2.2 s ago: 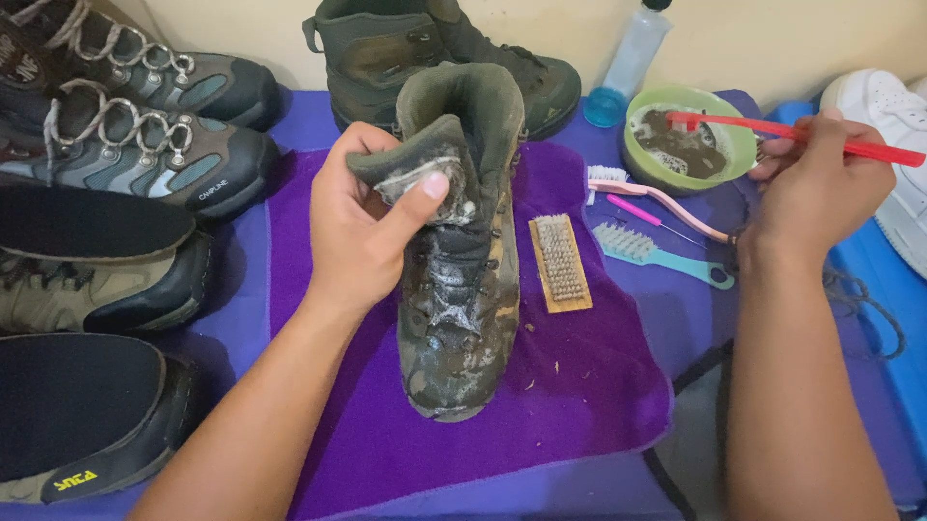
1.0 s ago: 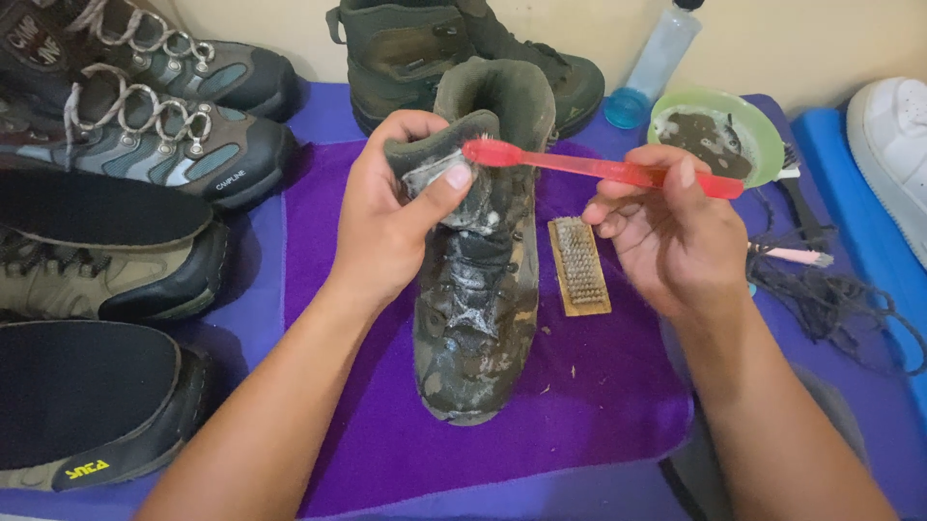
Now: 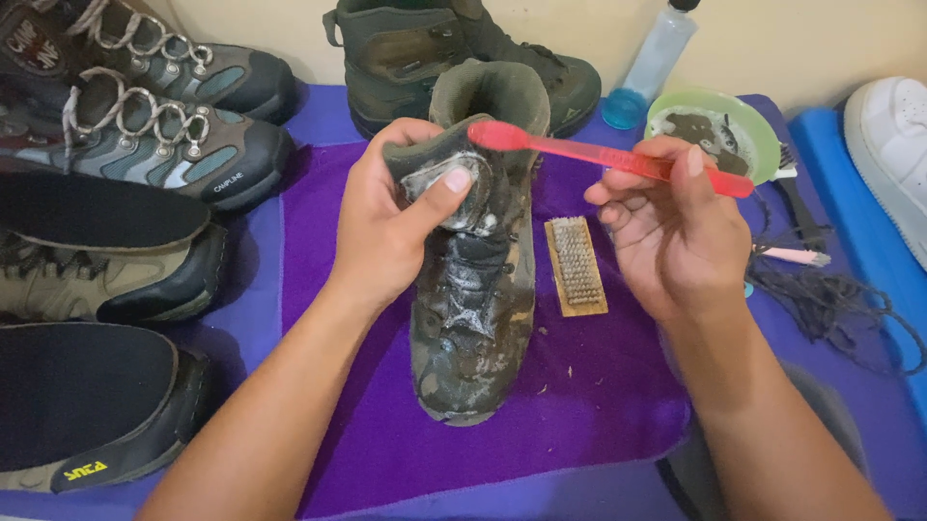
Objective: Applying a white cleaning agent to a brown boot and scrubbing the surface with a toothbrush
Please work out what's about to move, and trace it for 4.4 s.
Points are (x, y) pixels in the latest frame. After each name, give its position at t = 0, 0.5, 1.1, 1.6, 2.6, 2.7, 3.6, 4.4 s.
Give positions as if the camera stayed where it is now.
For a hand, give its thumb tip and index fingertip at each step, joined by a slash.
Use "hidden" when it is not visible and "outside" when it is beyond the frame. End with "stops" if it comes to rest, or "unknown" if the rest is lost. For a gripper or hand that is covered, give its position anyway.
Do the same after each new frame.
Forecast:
red toothbrush: (610, 158) (624, 190) (638, 174) (669, 174) (771, 145) (769, 148) (800, 137) (628, 198)
left hand: (463, 171)/(448, 157) (461, 174)/(441, 161) (458, 173)/(437, 166) (452, 176)/(424, 169) (451, 178)/(435, 137) (455, 177)/(434, 161) (477, 191)/(430, 194) (456, 177)/(406, 168)
right hand: (695, 156)/(644, 149) (684, 158)/(639, 175) (706, 145)/(662, 160) (724, 140)/(686, 158) (794, 130)/(783, 138) (784, 134)/(778, 142) (851, 137)/(824, 154) (660, 161)/(639, 185)

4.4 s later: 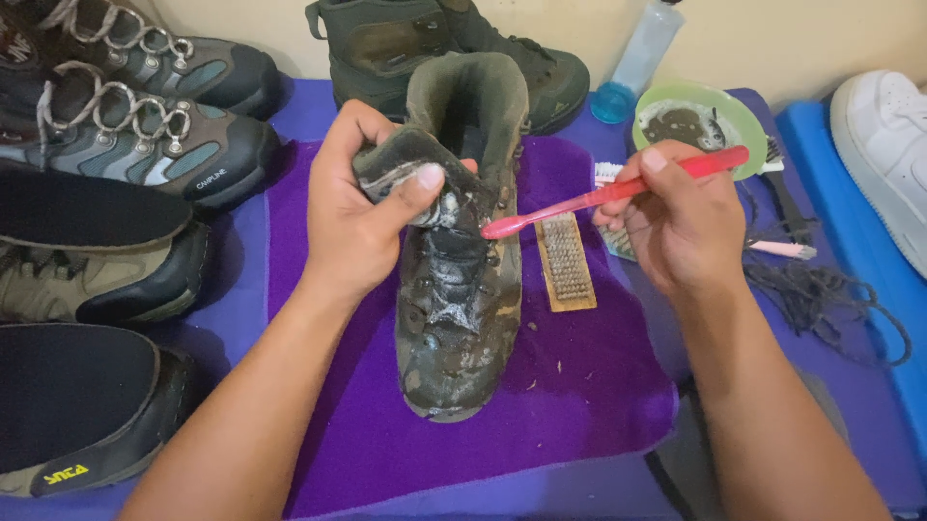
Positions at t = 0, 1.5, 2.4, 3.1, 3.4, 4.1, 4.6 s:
red toothbrush: (616, 191) (627, 176) (642, 175) (615, 186) (629, 177) (606, 214) (623, 180)
left hand: (440, 170)/(389, 162) (447, 172)/(395, 160) (479, 243)/(388, 72) (457, 242)/(411, 66) (456, 242)/(412, 67) stops
right hand: (646, 154)/(626, 178) (679, 152)/(640, 162) (694, 157)/(666, 158) (661, 159)/(620, 175) (681, 147)/(637, 161) (634, 185)/(592, 208) (670, 148)/(626, 167)

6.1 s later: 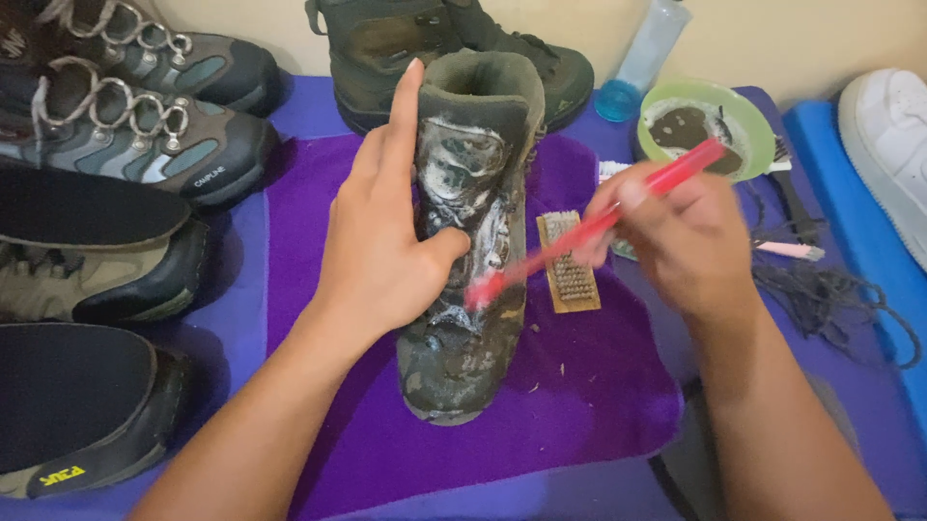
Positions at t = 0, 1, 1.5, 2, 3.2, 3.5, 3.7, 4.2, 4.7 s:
red toothbrush: (597, 224) (591, 226) (598, 210) (562, 231) (576, 248) (546, 273) (566, 230) (562, 237) (584, 244)
left hand: (457, 236)/(413, 63) (459, 230)/(423, 76) (461, 227)/(418, 74) (462, 226)/(417, 76) (461, 224)/(420, 79) stops
right hand: (625, 185)/(588, 219) (608, 196)/(584, 223) (627, 166)/(607, 198) (581, 188)/(566, 221) (590, 199)/(583, 227) (554, 225)/(553, 263) (588, 185)/(576, 218) (583, 189)/(572, 228) (589, 195)/(586, 234)

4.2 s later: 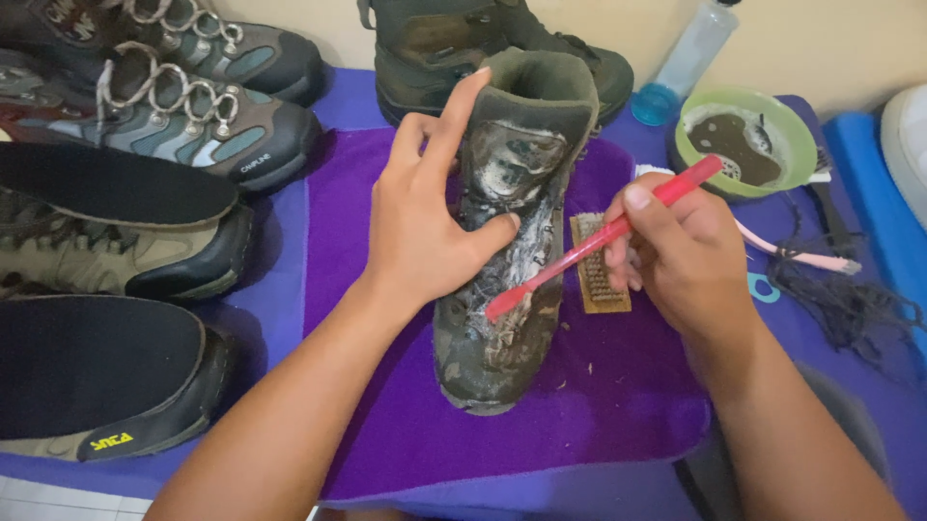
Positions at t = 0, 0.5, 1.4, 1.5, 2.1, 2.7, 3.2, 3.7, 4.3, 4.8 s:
red toothbrush: (604, 236) (627, 244) (582, 270) (588, 257) (620, 233) (624, 224) (636, 232) (671, 191) (643, 204) (741, 186)
left hand: (506, 219)/(482, 72) (506, 219)/(482, 72) (508, 216)/(479, 71) (508, 220)/(481, 75) (508, 219)/(478, 74) (508, 221)/(479, 73) (510, 222)/(475, 71) (510, 222)/(477, 71) (513, 218)/(478, 70) (520, 203)/(475, 67)
right hand: (629, 189)/(614, 227) (636, 195)/(630, 233) (599, 217)/(590, 258) (606, 206)/(595, 243) (641, 189)/(626, 216) (653, 184)/(625, 214) (661, 205)/(633, 222) (718, 161)/(681, 176) (694, 178)/(652, 195) (807, 145)/(778, 160)

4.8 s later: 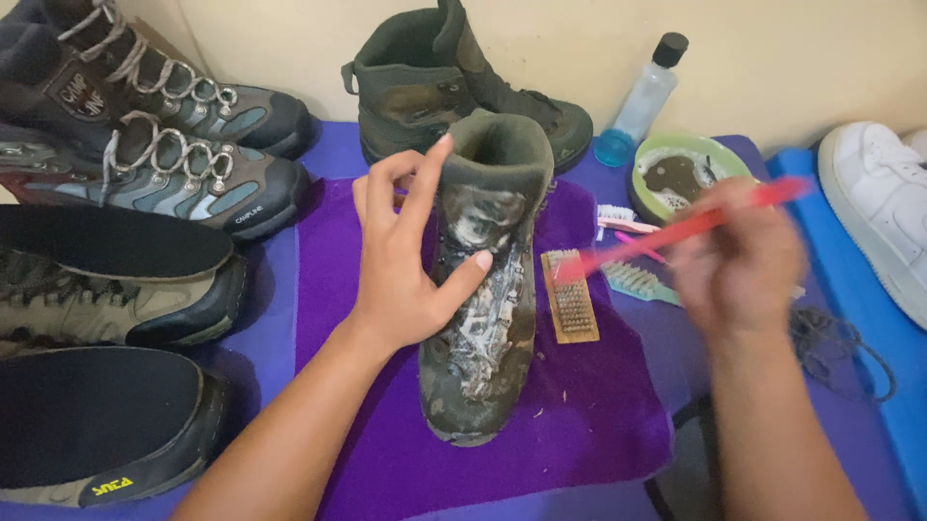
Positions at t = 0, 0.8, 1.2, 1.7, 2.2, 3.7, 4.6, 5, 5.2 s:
red toothbrush: (681, 230) (752, 192) (804, 186) (776, 170) (623, 253) (605, 283) (637, 297) (614, 247) (624, 230)
left hand: (489, 254)/(445, 142) (470, 227)/(460, 204) (474, 228)/(453, 193) (485, 231)/(470, 197) (495, 238)/(470, 190) (500, 248)/(473, 189) (477, 226)/(463, 196) (457, 210)/(465, 178) (455, 205)/(460, 180)
right hand: (730, 197)/(709, 208) (785, 201)/(764, 186) (850, 195)/(817, 188) (848, 171)/(822, 182) (691, 258)/(654, 245) (660, 302)/(629, 279) (698, 300)/(658, 289) (674, 245)/(637, 239) (705, 245)/(660, 224)

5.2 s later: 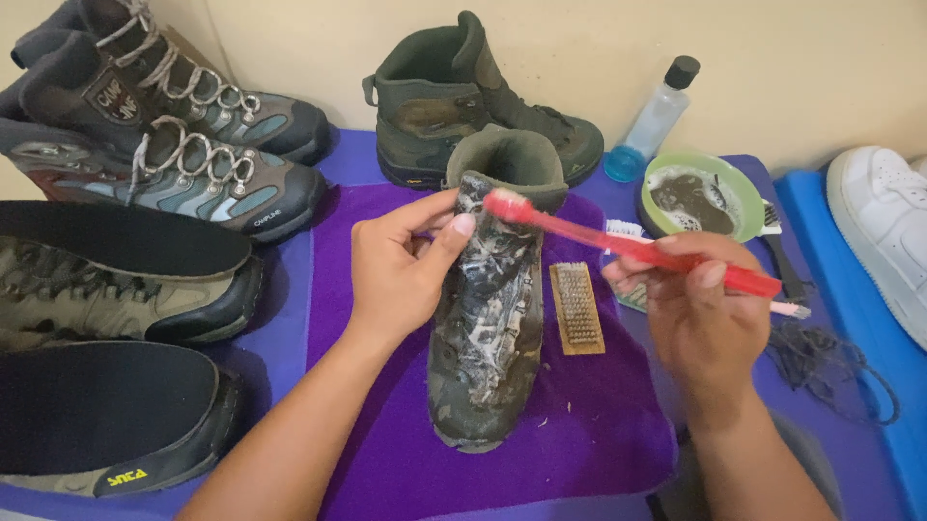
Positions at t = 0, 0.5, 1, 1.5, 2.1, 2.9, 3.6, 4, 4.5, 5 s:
red toothbrush: (632, 249) (627, 241) (627, 260) (645, 250) (627, 240) (611, 257) (617, 254) (652, 231) (643, 232) (597, 251)
left hand: (467, 220)/(473, 195) (462, 217)/(462, 210) (464, 212)/(465, 215) (470, 222)/(462, 208) (461, 210)/(462, 229) (450, 207)/(469, 224) (474, 220)/(472, 214) (472, 216)/(470, 219) stops
right hand: (710, 268)/(667, 245) (701, 242)/(656, 233) (679, 244)/(642, 245) (719, 244)/(673, 240) (700, 243)/(653, 234) (676, 254)/(629, 247) (665, 244)/(623, 246) (730, 225)/(684, 218) (721, 227)/(674, 220) (664, 244)/(623, 239)

